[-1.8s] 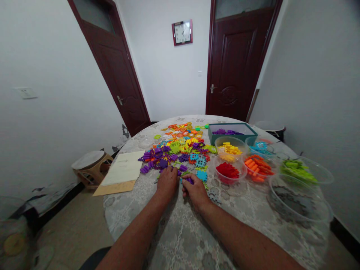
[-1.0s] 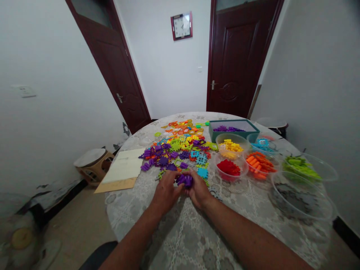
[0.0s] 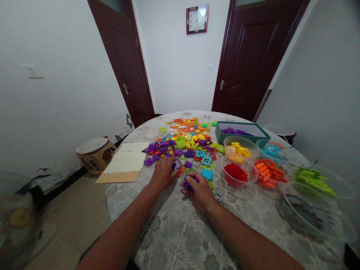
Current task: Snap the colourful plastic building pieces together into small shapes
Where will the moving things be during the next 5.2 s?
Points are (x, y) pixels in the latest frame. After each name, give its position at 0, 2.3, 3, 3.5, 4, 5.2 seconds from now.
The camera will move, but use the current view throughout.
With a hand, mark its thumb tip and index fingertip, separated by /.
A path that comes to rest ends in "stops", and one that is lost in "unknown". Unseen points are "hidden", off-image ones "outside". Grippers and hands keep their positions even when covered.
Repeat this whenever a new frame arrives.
bunch of purple building pieces: (188, 183) (222, 127) hidden hidden hidden hidden
small lime green piece: hidden (180, 184) (185, 181) (267, 161) hidden hidden
lime green square piece: hidden (206, 184) (206, 184) (206, 184) (206, 184) (196, 173)
grey open-frame pieces: hidden (163, 172) (163, 172) hidden hidden (177, 183)
left hand: (176, 170)/(175, 162) (183, 188)/(183, 176) (184, 186)/(186, 173) (176, 180)/(177, 168) unknown
right hand: (186, 175)/(187, 176) (232, 128)/(231, 126) (184, 186)/(182, 178) (266, 166)/(264, 162) (357, 176)/(353, 171) (195, 179)/(194, 168)

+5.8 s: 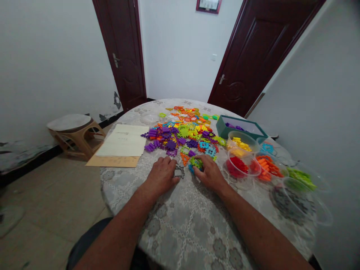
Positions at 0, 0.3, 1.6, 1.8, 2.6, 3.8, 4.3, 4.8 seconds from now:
grey open-frame pieces: (179, 171) (178, 171) (174, 166) (174, 166) (181, 168) (186, 167) (190, 167) (199, 166)
right hand: (195, 167)/(193, 159) (196, 164)/(194, 157) (345, 183)/(338, 175) (313, 181)/(303, 173) (191, 179)/(187, 176) (194, 170)/(196, 161) (195, 167)/(197, 165) (205, 169)/(206, 165)

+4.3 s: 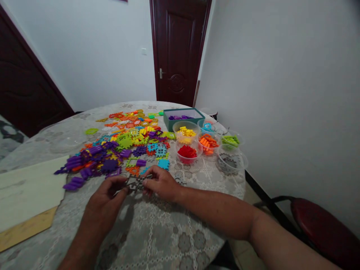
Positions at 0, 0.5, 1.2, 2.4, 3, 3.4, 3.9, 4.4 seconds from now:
grey open-frame pieces: (136, 184) (140, 181) (231, 148) hidden hidden hidden hidden hidden
solid blue square piece: (164, 164) (164, 164) (164, 164) (164, 164) (164, 164) (164, 164) (162, 171) (160, 179)
blue ring piece: (145, 176) (145, 176) (145, 176) (145, 176) (145, 176) (145, 176) (140, 186) hidden
purple ridged piece: (141, 163) (141, 163) (141, 163) (141, 163) (141, 163) (141, 163) (124, 180) hidden
left hand: (128, 187)/(124, 182) (134, 189)/(132, 189) (133, 190)/(131, 188) (131, 192)/(131, 191) (132, 193)/(135, 192) (130, 196)/(132, 182) (133, 203)/(127, 183) (134, 205)/(131, 182)
right hand: (139, 183)/(143, 178) (146, 182)/(148, 175) (238, 150)/(233, 144) (199, 170)/(196, 169) (177, 183)/(171, 174) (149, 150)/(157, 140) (135, 170)/(137, 160) (155, 185)/(149, 175)

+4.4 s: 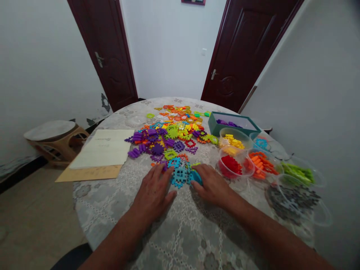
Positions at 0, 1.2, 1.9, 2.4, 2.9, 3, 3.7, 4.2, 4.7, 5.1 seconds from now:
solid blue square piece: (196, 177) (193, 176) (190, 187) (191, 183) (193, 179) (192, 179) (192, 181) (193, 179) (193, 179) (195, 177)
left hand: (171, 190)/(174, 169) (178, 186)/(177, 176) (172, 188)/(173, 178) (174, 194)/(178, 177) (172, 180)/(178, 166) (169, 174)/(175, 163) (171, 171)/(173, 161) (173, 173)/(174, 169) (173, 172)/(175, 170) (175, 165)/(177, 164)
right hand: (193, 182)/(190, 170) (199, 169)/(198, 177) (190, 187)/(190, 184) (193, 178)/(196, 180) (193, 177)/(192, 172) (195, 176)/(194, 173) (195, 179)/(194, 177) (196, 177)/(196, 177) (196, 177)/(196, 177) (199, 174)/(198, 173)

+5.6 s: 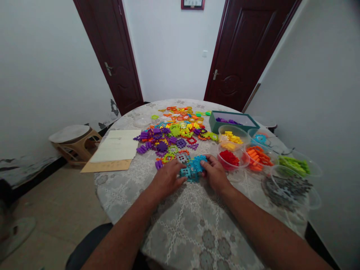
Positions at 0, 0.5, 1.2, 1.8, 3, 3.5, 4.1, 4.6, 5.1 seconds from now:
solid blue square piece: (198, 164) (197, 166) (212, 161) (263, 137) hidden hidden hidden hidden hidden
blue lattice square piece: (186, 173) (192, 175) (192, 175) (192, 175) (196, 172) (195, 172) stops
blue open square piece: hidden hidden (186, 157) (186, 157) (186, 157) (186, 161) (181, 163) (176, 165) (179, 168)
grey lattice square piece: (182, 158) (182, 158) (182, 158) (182, 158) (182, 158) hidden hidden (174, 170) (179, 172)
left hand: (185, 178)/(186, 169) (181, 168)/(182, 170) (189, 172)/(189, 171) (189, 180)/(191, 171) (179, 171)/(182, 162) (184, 168)/(187, 153) (177, 161)/(181, 154) (170, 171)/(172, 164) (175, 173)/(178, 170)
right hand: (200, 161)/(201, 159) (198, 163)/(197, 161) (215, 161)/(212, 156) (279, 137)/(271, 133) (199, 169)/(194, 166) (199, 169)/(194, 166) (199, 169)/(193, 166) (199, 170)/(193, 166) (197, 171)/(192, 168)

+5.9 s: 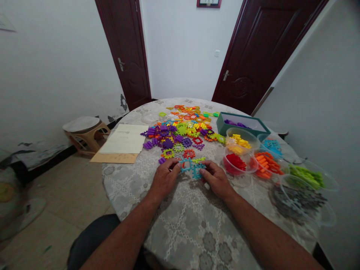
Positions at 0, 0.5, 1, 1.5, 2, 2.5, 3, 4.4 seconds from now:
blue lattice square piece: (197, 172) (197, 171) (238, 153) (274, 139) hidden hidden hidden hidden
grey lattice square piece: hidden hidden (190, 176) (188, 175) (180, 169) (161, 164) (160, 163) (187, 168)
left hand: (180, 164)/(183, 166) (187, 177)/(188, 169) (190, 183)/(191, 177) (187, 179)/(191, 171) (177, 173)/(182, 165) (160, 169)/(165, 157) (159, 170)/(162, 161) (189, 177)/(186, 159)
right hand: (201, 170)/(199, 166) (198, 172)/(196, 166) (239, 154)/(235, 151) (284, 142)/(277, 139) (218, 159)/(212, 153) (201, 166)/(201, 162) (198, 167)/(199, 168) (191, 169)/(190, 168)

